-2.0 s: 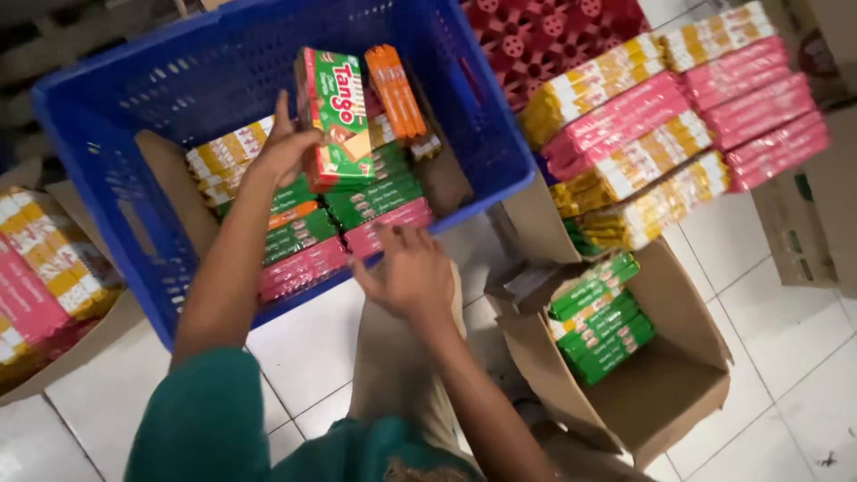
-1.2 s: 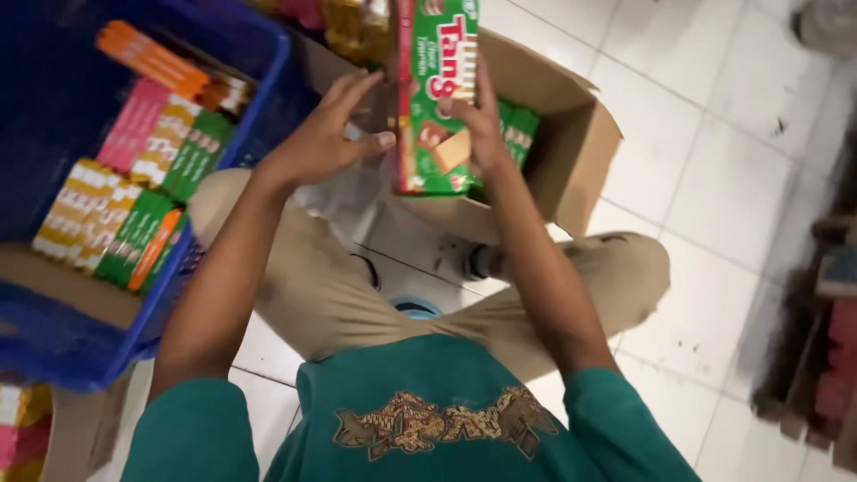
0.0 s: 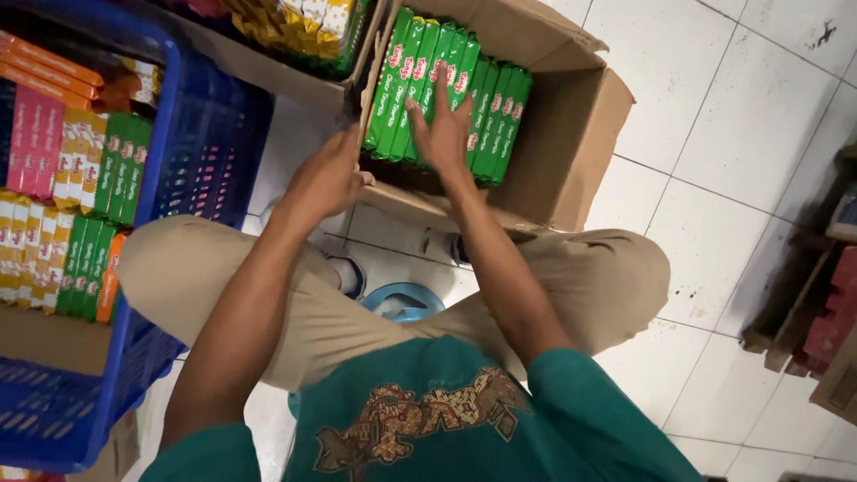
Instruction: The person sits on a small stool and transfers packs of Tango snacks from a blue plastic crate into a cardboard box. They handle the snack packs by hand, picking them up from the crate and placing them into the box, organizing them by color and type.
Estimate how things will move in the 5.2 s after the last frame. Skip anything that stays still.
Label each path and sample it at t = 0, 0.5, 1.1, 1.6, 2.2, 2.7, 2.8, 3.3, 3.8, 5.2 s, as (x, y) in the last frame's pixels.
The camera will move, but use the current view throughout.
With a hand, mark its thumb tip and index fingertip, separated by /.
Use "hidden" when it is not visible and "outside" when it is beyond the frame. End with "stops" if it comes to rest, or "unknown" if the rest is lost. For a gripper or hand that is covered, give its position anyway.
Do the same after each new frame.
orange Tango wafer packs: (48, 70) (48, 70) (48, 70) (47, 64) outside (137, 160) (282, 190) (520, 122) (489, 110) (481, 121)
left hand: (360, 182)/(364, 143) (370, 189)/(358, 147) (71, 144)/(65, 125) (55, 29)/outside outside (135, 223)/(14, 110) (275, 238)/(191, 115) (393, 182)/(346, 112) (406, 211)/(365, 118) (368, 194)/(357, 144)
right hand: (406, 96)/(448, 55) (406, 112)/(424, 75) (184, 318)/(149, 300) (134, 296)/(142, 245) (60, 311)/(54, 253) (243, 237)/(271, 98) (350, 248)/(358, 111) (524, 121)/(587, 71) (470, 110)/(503, 80) (385, 148)/(388, 111)

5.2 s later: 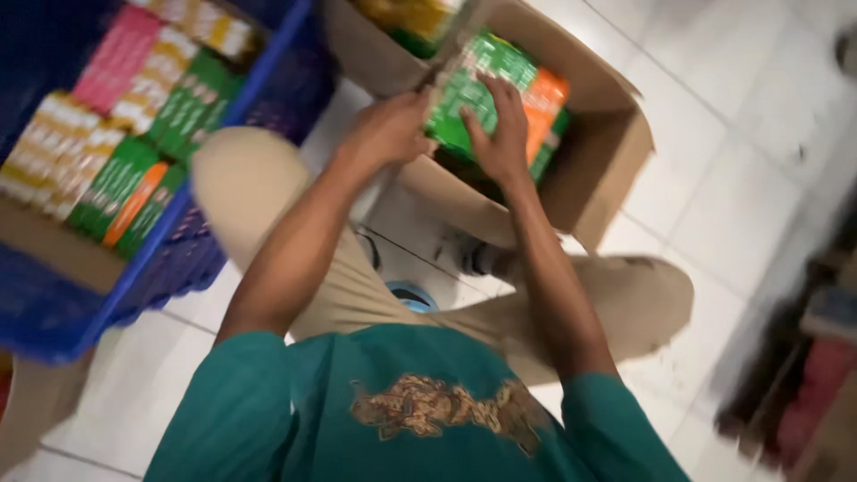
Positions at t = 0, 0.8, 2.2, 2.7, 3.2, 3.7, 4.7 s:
pink Tango wafer packs: (265, 140) (265, 140) (243, 110) (127, 8) (497, 74) (597, 136) (570, 131)
left hand: (433, 151)/(436, 107) (230, 138)/(225, 119) (261, 120)/(221, 87) (155, 62)/outside (515, 96)/outside (446, 156)/(460, 87) (441, 174)/(452, 103)
right hand: (466, 110)/(480, 78) (246, 194)/(269, 181) (233, 178)/(249, 149) (248, 143)/(229, 66) (521, 158)/(539, 27) (602, 134)/(639, 127) (562, 114)/(593, 101)

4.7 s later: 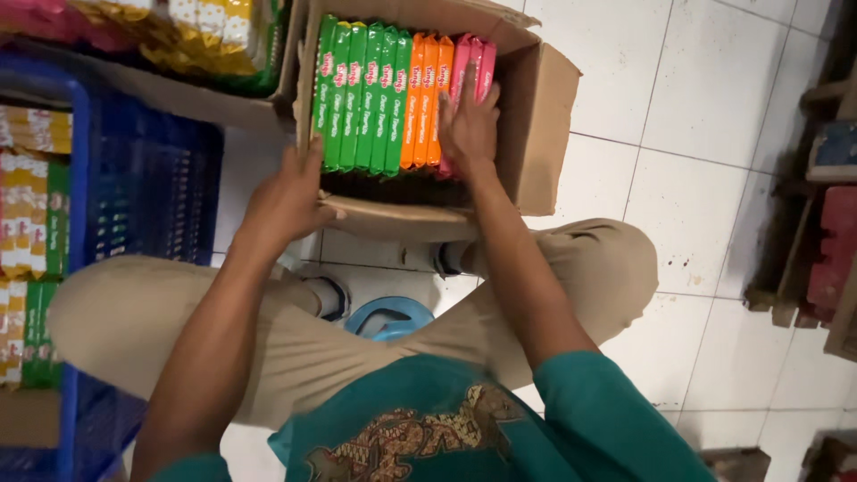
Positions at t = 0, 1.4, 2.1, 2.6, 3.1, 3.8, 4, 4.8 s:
pink Tango wafer packs: (470, 94) (468, 122) stops
green Tango wafer packs: (110, 232) (110, 232) (122, 227) outside outside (469, 86) (427, 44) (400, 18)
left hand: (345, 219)/(320, 139) (133, 254)/(78, 215) (138, 212)/(124, 183) outside outside (328, 162)/(309, 115) (309, 164)/(309, 112) (307, 164)/(309, 113)
right hand: (447, 91)/(475, 58) (137, 339)/(157, 313) (67, 368)/(78, 328) (49, 311)/(77, 292) (93, 322)/(2, 197) (464, 107)/(505, 40) (430, 100)/(455, 29) (410, 51)/outside

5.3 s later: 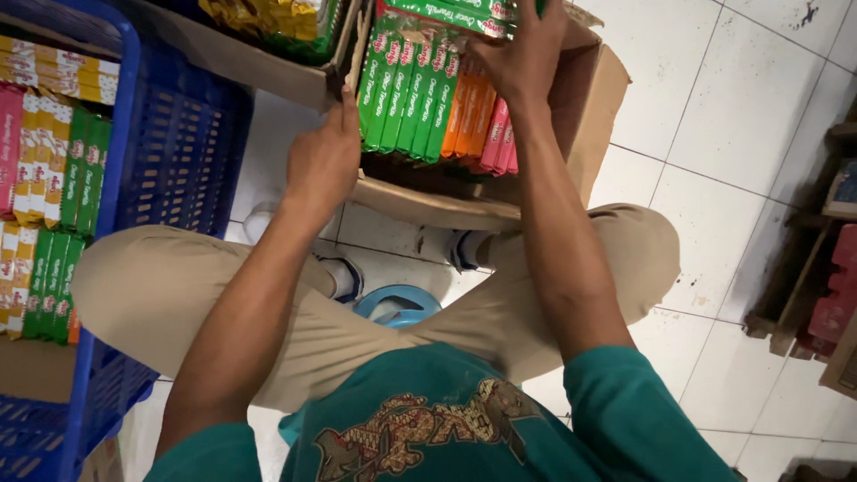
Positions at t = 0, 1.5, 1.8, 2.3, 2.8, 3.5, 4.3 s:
green Tango wafer packs: (453, 13) (396, 63) (397, 63) (396, 32) stops
green Tango wafer packs: (84, 171) (84, 171) (84, 171) (84, 171) (84, 171) (73, 173) (199, 179)
left hand: (339, 148)/(346, 92) (332, 150)/(348, 108) (337, 151)/(343, 103) (127, 152)/(147, 140) (131, 189)/(53, 153) (119, 170)/(44, 139) (203, 155)/(5, 37)
right hand: (464, 36)/outside (360, 80)/(408, 10) (361, 86)/(402, 15) (235, 230)/(204, 184) (115, 315)/(82, 282) (67, 309)/(46, 275) (252, 240)/(249, 43)

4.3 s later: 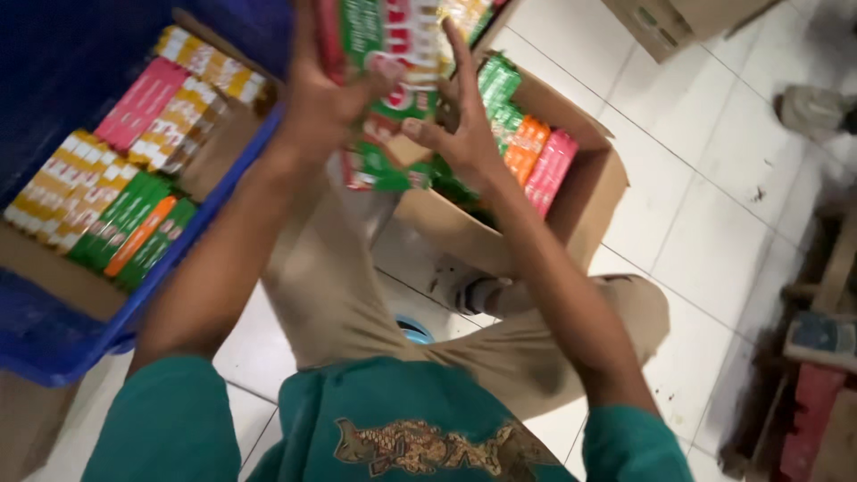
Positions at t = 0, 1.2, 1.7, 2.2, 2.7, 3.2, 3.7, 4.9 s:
green Tango wafer packs: (386, 87) (514, 107) (513, 105) (521, 96) stops
yellow and white Tango wafer packs: (177, 125) (177, 125) (177, 125) (177, 125) (177, 125) (177, 125) (172, 113) outside
left hand: (401, 70)/outside (407, 174)/(404, 172) (432, 197)/(423, 132) (459, 168)/(445, 104) (412, 147)/(412, 131) (189, 151)/(191, 140) (192, 138)/(174, 104) (128, 45)/(75, 24)
right hand: (404, 128)/(446, 27) (473, 112)/(525, 96) (476, 106)/(523, 87) (491, 84)/(538, 60) (478, 66)/(496, 48) (353, 135)/(334, 106) (275, 112)/(289, 107) (250, 124)/(274, 108)

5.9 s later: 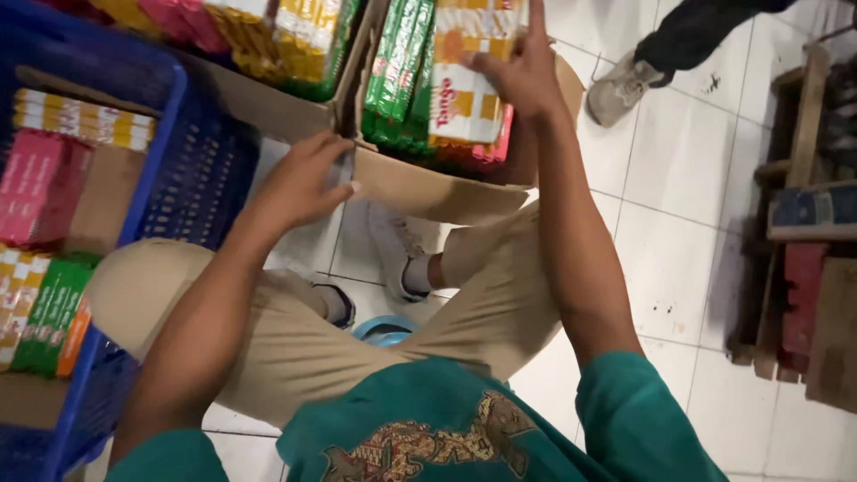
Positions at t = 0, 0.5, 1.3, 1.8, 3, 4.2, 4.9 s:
yellow and white Tango wafer packs: (471, 70) (495, 67) (485, 56) (485, 84) stops
pink Tango wafer packs: (40, 187) (40, 187) (40, 187) (40, 187) (22, 175) outside (382, 20)
left hand: (356, 192)/(353, 148) (367, 205)/(358, 177) (366, 204)/(362, 171) (209, 156)/(214, 152) (25, 177)/outside outside (345, 142)/(328, 89)
right hand: (468, 64)/outside (479, 58)/(511, 28) (471, 47)/(491, 17) (197, 129)/(177, 117) (102, 200)/(104, 182) (163, 126)/(124, 62) (391, 31)/outside

